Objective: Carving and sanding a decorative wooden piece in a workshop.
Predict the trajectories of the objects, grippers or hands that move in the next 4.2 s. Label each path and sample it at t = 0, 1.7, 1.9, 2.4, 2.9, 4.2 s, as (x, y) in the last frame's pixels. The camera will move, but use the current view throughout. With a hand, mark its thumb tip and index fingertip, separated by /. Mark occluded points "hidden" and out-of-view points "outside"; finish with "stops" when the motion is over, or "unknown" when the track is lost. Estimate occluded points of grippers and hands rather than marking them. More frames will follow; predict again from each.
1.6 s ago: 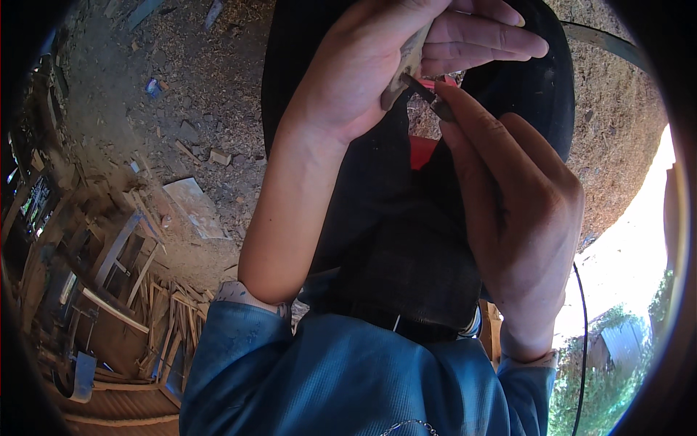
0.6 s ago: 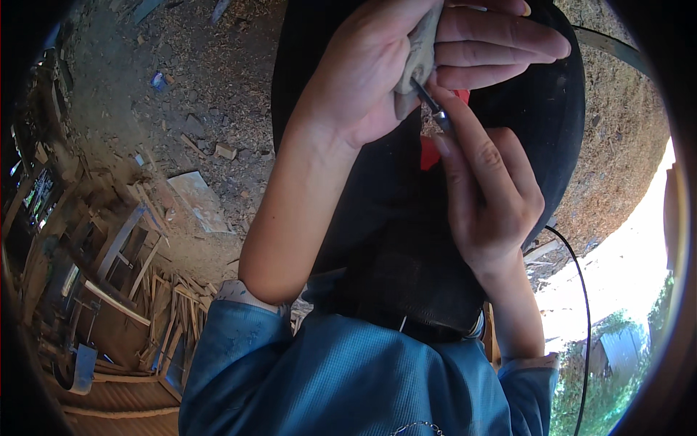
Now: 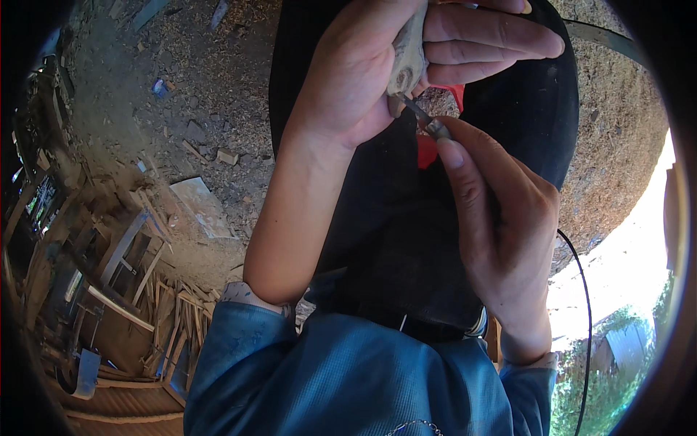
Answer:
carved wooden hairpin with spiral head: (409, 44) (373, 29) (371, 22) (360, 18) (351, 10) (352, 5)
small carving gouge: (437, 130) (387, 86) (389, 88) (380, 80) stops
right hand: (453, 155)/(448, 124) (413, 138)/(420, 98) (408, 132)/(417, 98) (419, 144)/(415, 89) (407, 118)/(397, 106) (410, 108)/(390, 100)

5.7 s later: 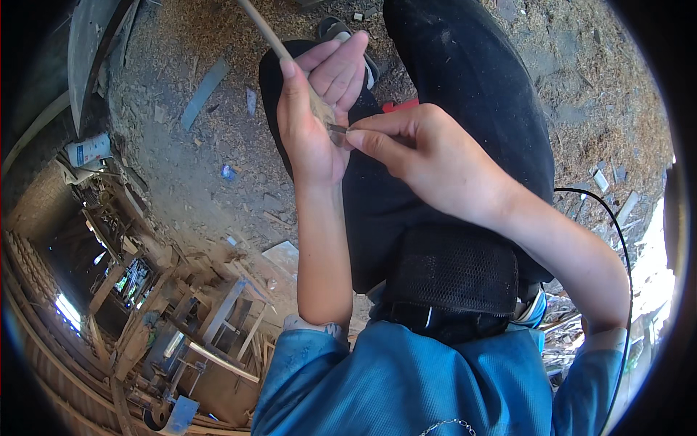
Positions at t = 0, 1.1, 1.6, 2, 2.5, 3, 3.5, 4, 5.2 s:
carved wooden hairpin with spiral head: (311, 94) (372, 161) (287, 92) (206, 144) (132, 186) (195, 102) (206, 144) (171, 136) (178, 167)
small carving gouge: (343, 131) (460, 60) (445, 142) (479, 174) (491, 191) (432, 153) (418, 128) (477, 196) (513, 233)
left hand: (274, 66)/(330, 41) (340, 76)/(457, 133) (280, 146)/(337, 43) (197, 208)/(244, 43) (140, 320)/(132, 53) (203, 242)/(200, 42) (179, 264)/(221, 58) (289, 268)/(121, 67) (252, 370)/(193, 14)
right hand: (367, 145)/(358, 150) (463, 88)/(439, 52) (403, 190)/(408, 159) (504, 206)/(464, 157) (508, 280)/(494, 36) (467, 251)/(418, 72) (469, 188)/(392, 71) (477, 278)/(452, 87) (513, 291)/(534, 113)

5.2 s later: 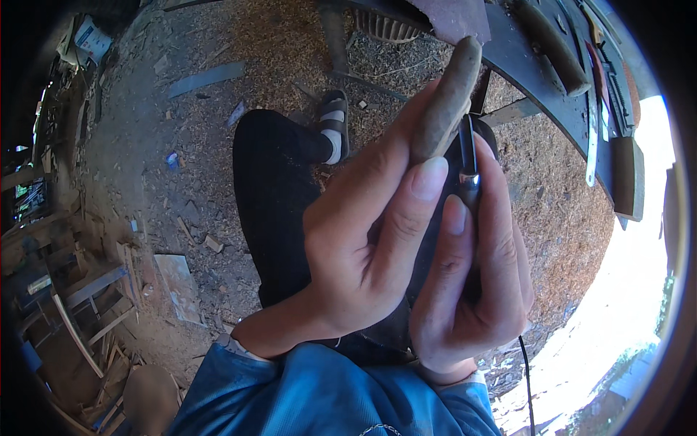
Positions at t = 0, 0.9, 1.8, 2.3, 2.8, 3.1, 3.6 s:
carved wooden hairpin with spiral head: (441, 118) (439, 131) (442, 197) (392, 111) (408, 119) (379, 112) (399, 106)
small carving gouge: (468, 181) (471, 195) (528, 216) (454, 187) (446, 175) (442, 161) (459, 154)
left hand: (422, 165)/(433, 87) (408, 172)/(427, 120) (405, 218)/(422, 124) (375, 152)/(383, 102) (391, 152)/(399, 105) (368, 132)/(383, 134) (384, 117)/(390, 85)
right hand: (464, 213)/(479, 151) (468, 215)/(483, 158) (522, 234)/(521, 190) (461, 223)/(468, 156) (457, 201)/(458, 150) (447, 183)/(425, 162) (461, 173)/(460, 143)

